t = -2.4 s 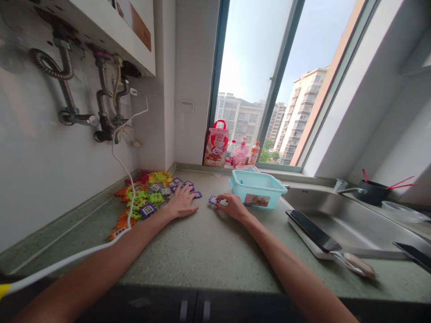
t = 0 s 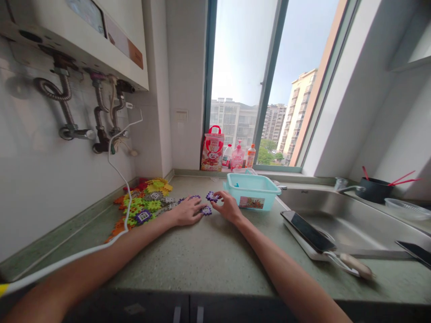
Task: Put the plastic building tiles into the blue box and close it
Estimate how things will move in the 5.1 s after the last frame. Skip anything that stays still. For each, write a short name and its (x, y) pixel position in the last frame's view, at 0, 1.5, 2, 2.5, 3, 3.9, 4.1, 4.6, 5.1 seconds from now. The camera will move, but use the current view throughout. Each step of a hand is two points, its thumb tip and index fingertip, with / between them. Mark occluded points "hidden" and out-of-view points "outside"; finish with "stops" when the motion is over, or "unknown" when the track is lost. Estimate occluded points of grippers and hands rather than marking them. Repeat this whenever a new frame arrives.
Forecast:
stack of purple tiles: (213, 196) (251, 176) (257, 185) hidden hidden hidden hidden hidden hidden
purple tile: (195, 197) (193, 200) (193, 200) (202, 206) (212, 207) (211, 200) (212, 199) (215, 196) (208, 200)
purple tile with white center: (143, 216) (143, 216) (143, 216) (143, 216) (142, 218) (184, 204) (184, 203) (211, 222) (201, 211)
left hand: (203, 215)/(209, 206) (194, 217)/(197, 208) (194, 217)/(197, 208) (196, 223)/(204, 211) (151, 223)/(149, 207) (191, 211)/(193, 208) (191, 208)/(192, 204) (211, 227)/(218, 225) (204, 217)/(202, 200)
right hand: (213, 203)/(214, 197) (249, 181)/(254, 177) (253, 185)/(261, 187) (212, 208)/(206, 198) (212, 210)/(211, 205) (212, 204)/(211, 198) (213, 203)/(212, 197) (216, 200)/(216, 194) (209, 205)/(208, 199)

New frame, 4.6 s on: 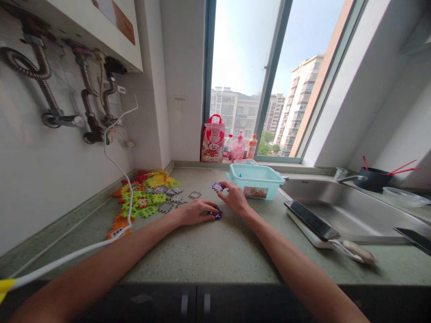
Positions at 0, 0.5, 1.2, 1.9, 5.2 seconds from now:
purple tile: (218, 187) (210, 191) (226, 176) (264, 167) hidden
purple tile with white center: (215, 214) (204, 203) hidden hidden hidden
left hand: (215, 218)/(222, 215) (207, 208)/(203, 191) (201, 215)/(198, 191) (201, 213)/(197, 193) (191, 197)/(184, 194)
right hand: (218, 191)/(218, 185) (211, 196)/(210, 190) (229, 183)/(226, 177) (263, 171)/(267, 168) (207, 188)/(202, 178)

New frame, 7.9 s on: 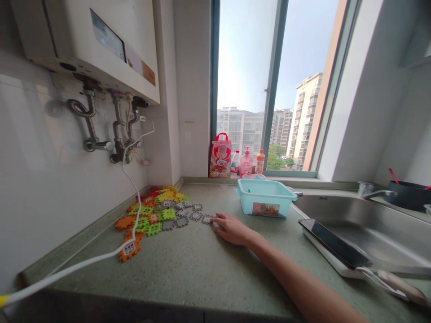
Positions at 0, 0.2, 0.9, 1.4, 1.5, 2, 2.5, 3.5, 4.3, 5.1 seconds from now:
bunch of gray tiles: (207, 219) (207, 219) (207, 219) (219, 220) (223, 219) (226, 210) (217, 218) (223, 206) (225, 215) (219, 224)
yellow tile: hidden hidden hidden hidden hidden (200, 220) (173, 228) stops
right hand: (216, 229)/(209, 220) (216, 229)/(210, 220) (216, 230)/(209, 221) (224, 224)/(222, 222) (228, 222)/(226, 219) (225, 214)/(224, 207) (217, 221)/(214, 216) (225, 206)/(221, 206) (227, 219)/(224, 216) (218, 226)/(217, 221)

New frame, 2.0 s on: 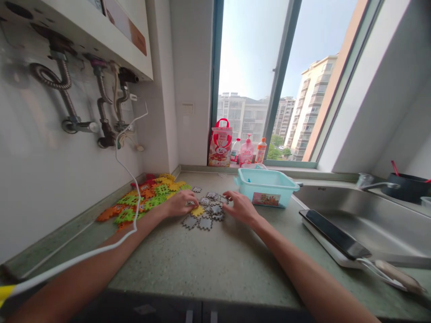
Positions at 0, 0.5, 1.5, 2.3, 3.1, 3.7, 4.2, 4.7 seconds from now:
bunch of gray tiles: (224, 200) (215, 208) (222, 196) (223, 205) (217, 214) (217, 217) (237, 180) hidden
stack of gray tiles: hidden (194, 201) (187, 196) (191, 201) (189, 206) (186, 220) (193, 212) (195, 212)
yellow tile: (198, 211) (169, 219) stops
left hand: (194, 206)/(198, 208) (188, 210)/(189, 209) (187, 201)/(184, 201) (192, 205)/(195, 201) (185, 209)/(190, 199) (181, 233)/(191, 218) (194, 221)/(195, 211) (197, 222)/(197, 209)
right hand: (224, 205)/(222, 197) (215, 211)/(212, 207) (224, 196)/(220, 196) (226, 209)/(222, 206) (216, 216)/(216, 212) (216, 225)/(217, 216) (237, 187)/(239, 182) (263, 179)/(265, 174)

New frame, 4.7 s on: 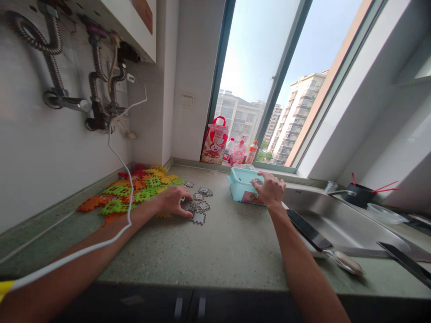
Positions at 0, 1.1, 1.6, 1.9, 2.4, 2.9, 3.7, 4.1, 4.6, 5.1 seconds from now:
stack of gray tiles: (189, 206) (198, 217) (198, 217) (207, 205) hidden hidden hidden hidden hidden hidden
small bunch of gray tiles: (205, 191) (205, 191) (205, 191) (205, 191) (205, 191) (205, 191) (211, 203) (239, 175) hidden hidden
pair of gray tiles: hidden hidden hidden hidden (193, 197) (193, 197) (195, 197) (197, 199) (208, 214) (204, 214)
left hand: (191, 216)/(191, 203) (192, 197)/(197, 197) (189, 202)/(192, 200) (189, 202)/(192, 197) (189, 202)/(192, 197) (192, 195)/(195, 189) (197, 205)/(196, 197) (199, 208)/(197, 199) (207, 224)/(211, 207) (203, 203)/(206, 196)
right hand: (255, 179)/(258, 175) (198, 227)/(192, 215) (198, 227)/(190, 215) (210, 209)/(204, 200) (256, 180)/(261, 175) (207, 200)/(208, 185) (212, 207)/(209, 202) (238, 182)/(238, 175) (233, 189)/(230, 184) (219, 205)/(218, 200)

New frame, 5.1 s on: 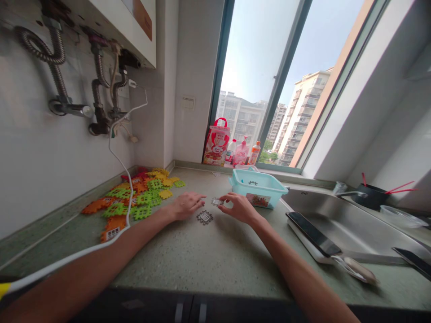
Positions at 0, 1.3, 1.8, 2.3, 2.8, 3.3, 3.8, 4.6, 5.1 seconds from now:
pair of gray tiles: (205, 217) (207, 205) (214, 200) (263, 178) hidden hidden hidden hidden hidden
yellow tile: hidden hidden hidden hidden hidden hidden hidden (189, 196) (203, 203)
orange tile: hidden hidden hidden hidden hidden hidden hidden (181, 191) (192, 203)
left hand: (204, 206)/(207, 198) (193, 202)/(205, 198) (194, 201)/(202, 197) (196, 205)/(202, 200) (200, 204)/(197, 201) (169, 187)/(168, 183) (183, 196)/(182, 190) (182, 195)/(180, 192) (191, 203)/(190, 205)
right hand: (219, 208)/(218, 203) (211, 209)/(208, 203) (219, 205)/(215, 199) (264, 179)/(267, 175) (219, 207)/(214, 207) (220, 206)/(215, 208) (219, 211)/(214, 213) stops

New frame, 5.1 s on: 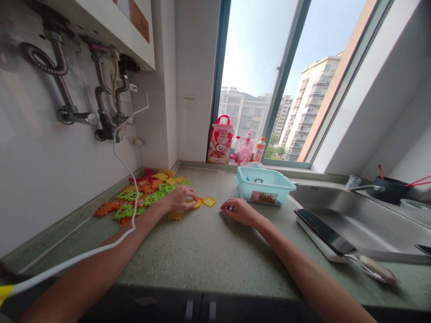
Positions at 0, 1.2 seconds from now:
yellow tile: (176, 215) (210, 210)
yellow tile: (209, 202) (223, 191)
left hand: (197, 203)/(196, 205) (207, 212)/(209, 206)
right hand: (224, 210)/(219, 211) (223, 197)/(222, 191)

